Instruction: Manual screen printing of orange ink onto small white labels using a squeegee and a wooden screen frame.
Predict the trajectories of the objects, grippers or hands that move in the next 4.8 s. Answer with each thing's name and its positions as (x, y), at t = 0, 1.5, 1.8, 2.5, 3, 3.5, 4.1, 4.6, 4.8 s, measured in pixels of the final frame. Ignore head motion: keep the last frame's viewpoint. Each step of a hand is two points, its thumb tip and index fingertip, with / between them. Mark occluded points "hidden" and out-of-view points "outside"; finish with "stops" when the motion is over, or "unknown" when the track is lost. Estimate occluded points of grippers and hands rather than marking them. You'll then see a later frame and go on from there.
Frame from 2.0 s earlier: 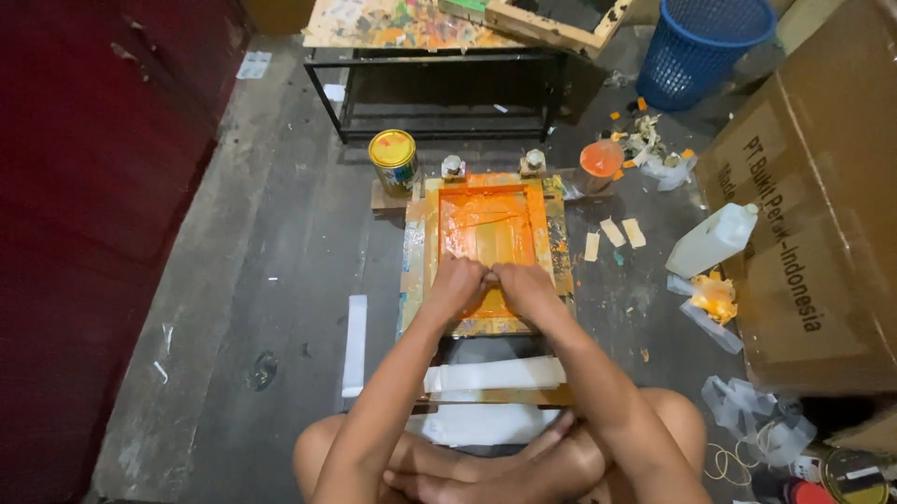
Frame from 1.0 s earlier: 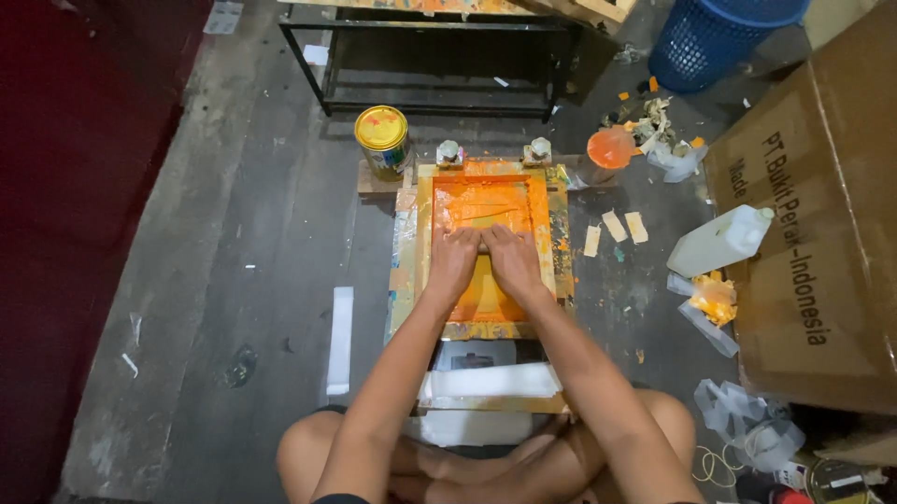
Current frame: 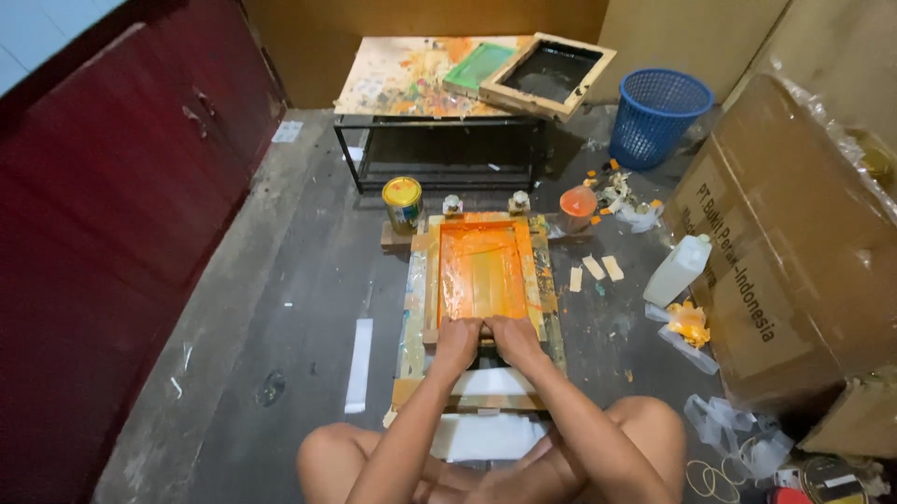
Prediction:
small wooden squeegee: (486, 329) (485, 328) (485, 328) (487, 322) (480, 292) (474, 238) (477, 258) (486, 314) (489, 324)
left hand: (472, 333)/(478, 334) (477, 329)/(482, 332) (478, 327)/(482, 332) (477, 325)/(480, 324) (470, 299)/(470, 301) (469, 235)/(472, 235) (469, 255)/(473, 259) (472, 317)/(478, 320) (476, 329)/(481, 330)
right hand: (496, 331)/(485, 332) (502, 333)/(488, 324) (499, 330)/(486, 324) (496, 323)/(487, 322) (495, 297)/(490, 298) (477, 238)/(472, 237) (483, 258)/(476, 256) (496, 319)/(486, 315) (502, 328)/(490, 327)

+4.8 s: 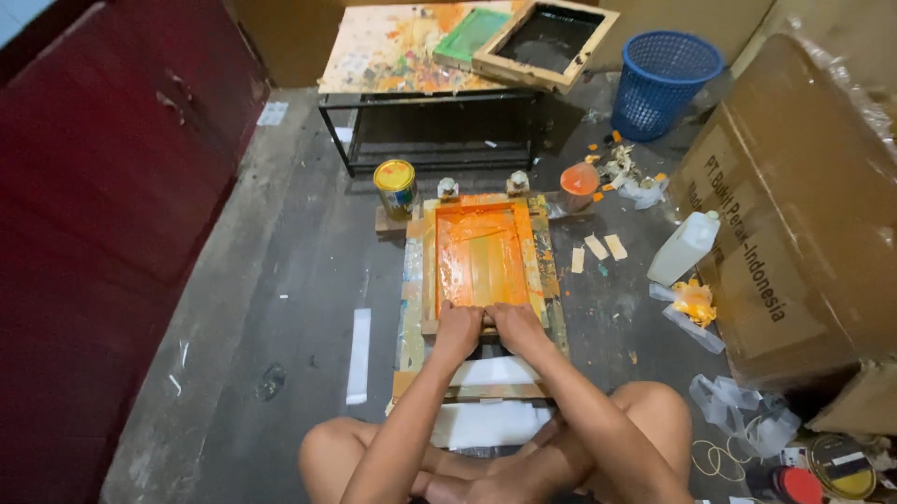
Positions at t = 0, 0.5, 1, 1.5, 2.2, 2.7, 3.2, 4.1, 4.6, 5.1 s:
small wooden squeegee: (486, 318) (487, 320) (488, 320) (486, 318) (486, 316) (486, 317) (485, 302) (475, 243) (482, 290) (487, 332)
left hand: (473, 322)/(479, 323) (475, 328)/(477, 325) (478, 327)/(477, 325) (478, 322)/(476, 324) (475, 320)/(472, 324) (475, 319)/(474, 324) (474, 308)/(473, 308) (467, 242)/(470, 242) (470, 289)/(474, 292) (472, 330)/(477, 334)
right hand: (500, 322)/(487, 320) (499, 320)/(490, 325) (499, 322)/(489, 326) (495, 320)/(491, 326) (490, 319)/(495, 323) (497, 321)/(495, 322) (501, 311)/(493, 306) (488, 246)/(471, 234) (497, 299)/(479, 286) (500, 337)/(486, 334)

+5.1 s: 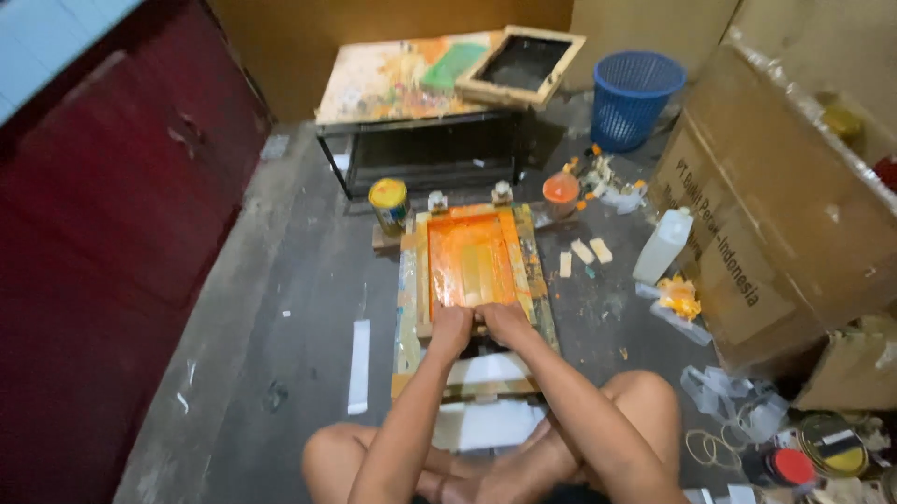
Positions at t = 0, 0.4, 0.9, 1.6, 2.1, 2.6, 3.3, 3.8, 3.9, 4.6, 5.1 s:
small wooden squeegee: (476, 316) (477, 313) (473, 317) (476, 314) (476, 313) (479, 317) (475, 278) (463, 230) (462, 233) (469, 282) (478, 325)
left hand: (463, 314)/(468, 319) (464, 313)/(468, 317) (462, 319)/(468, 323) (464, 317)/(470, 322) (466, 313)/(472, 317) (469, 320)/(475, 325) (467, 283)/(469, 287) (457, 237)/(459, 228) (458, 236)/(459, 230) (463, 286)/(466, 283) (469, 328)/(469, 329)
right hand: (488, 320)/(476, 319) (487, 316)/(480, 315) (482, 320)/(478, 316) (485, 316)/(477, 312) (487, 313)/(477, 311) (492, 319)/(481, 318) (494, 285)/(483, 284) (473, 235)/(461, 225) (474, 235)/(462, 226) (477, 281)/(471, 284) (495, 329)/(480, 328)

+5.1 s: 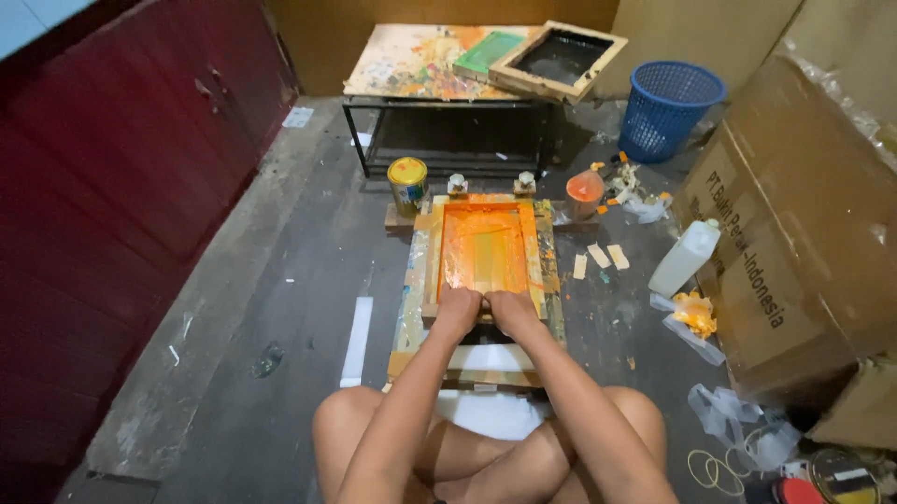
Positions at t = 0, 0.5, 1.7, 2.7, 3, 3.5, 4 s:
small wooden squeegee: (485, 301) (486, 302) (485, 302) (485, 294) (487, 277) (482, 221) (483, 221)
left hand: (475, 304)/(475, 305) (470, 302)/(473, 304) (476, 300)/(474, 304) (474, 305)/(476, 300) (478, 284)/(476, 281) (474, 225)/(478, 217) (474, 226)/(476, 221)
right hand: (501, 306)/(486, 305) (500, 313)/(489, 301) (501, 305)/(487, 301) (503, 295)/(496, 296) (499, 281)/(495, 278) (493, 223)/(482, 214) (493, 221)/(483, 218)

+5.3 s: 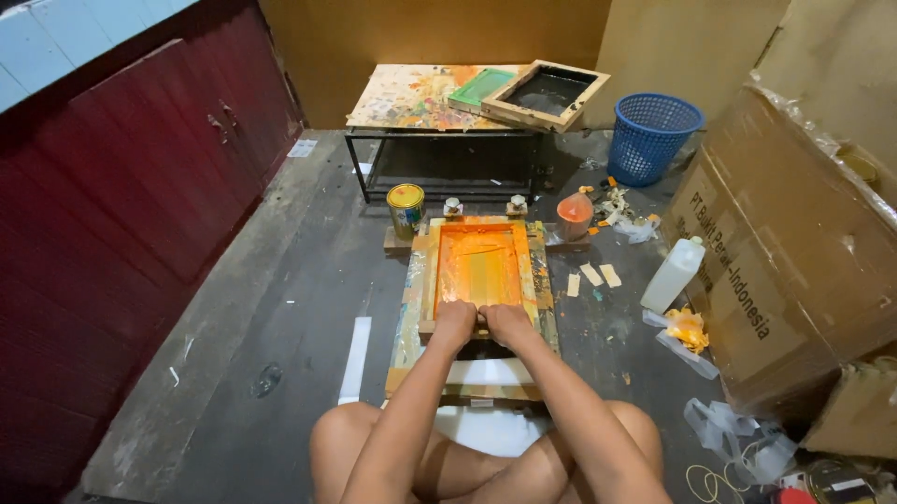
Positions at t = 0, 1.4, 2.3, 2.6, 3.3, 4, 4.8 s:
small wooden squeegee: (479, 316) (481, 309) (480, 313) (484, 305) (480, 238) (480, 263) (484, 314)
left hand: (463, 316)/(465, 316) (470, 306)/(473, 308) (473, 313)/(475, 316) (475, 306)/(475, 310) (474, 240)/(476, 236) (474, 264)/(476, 263) (472, 314)/(476, 318)
right hand: (494, 325)/(482, 318) (493, 306)/(481, 310) (486, 319)/(485, 319) (492, 309)/(491, 312) (489, 239)/(478, 234) (492, 266)/(478, 262) (501, 316)/(483, 315)

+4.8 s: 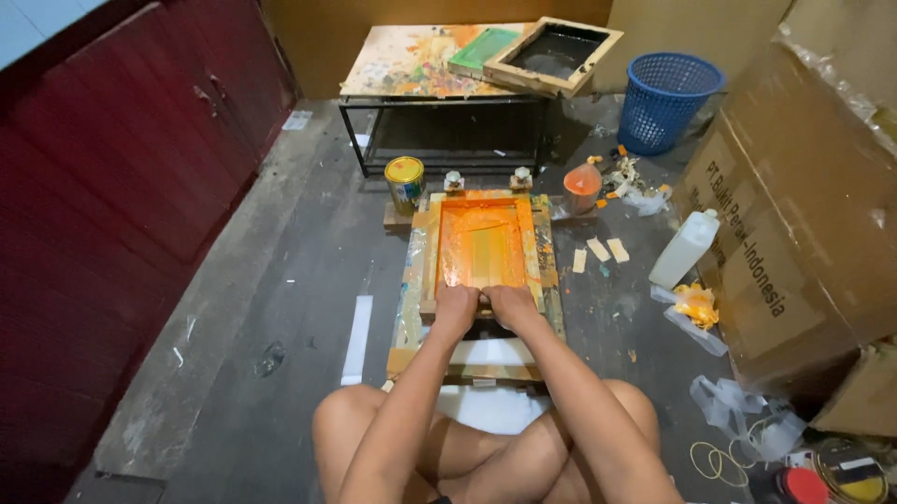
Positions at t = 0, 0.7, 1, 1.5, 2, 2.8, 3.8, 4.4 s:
small wooden squeegee: (482, 298) (484, 300) (483, 300) (483, 298) (483, 301) (482, 287) (474, 220) (475, 259)
left hand: (470, 299)/(474, 303) (471, 297)/(472, 303) (475, 296)/(473, 301) (473, 298)/(475, 300) (475, 297)/(474, 301) (469, 283)/(475, 290) (466, 218)/(470, 215) (466, 259)/(472, 261)
right hand: (499, 300)/(482, 299) (498, 306)/(485, 299) (498, 303)/(484, 296) (492, 304)/(488, 304) (491, 306)/(490, 308) (493, 293)/(492, 294) (484, 219)/(470, 212) (488, 264)/(475, 259)

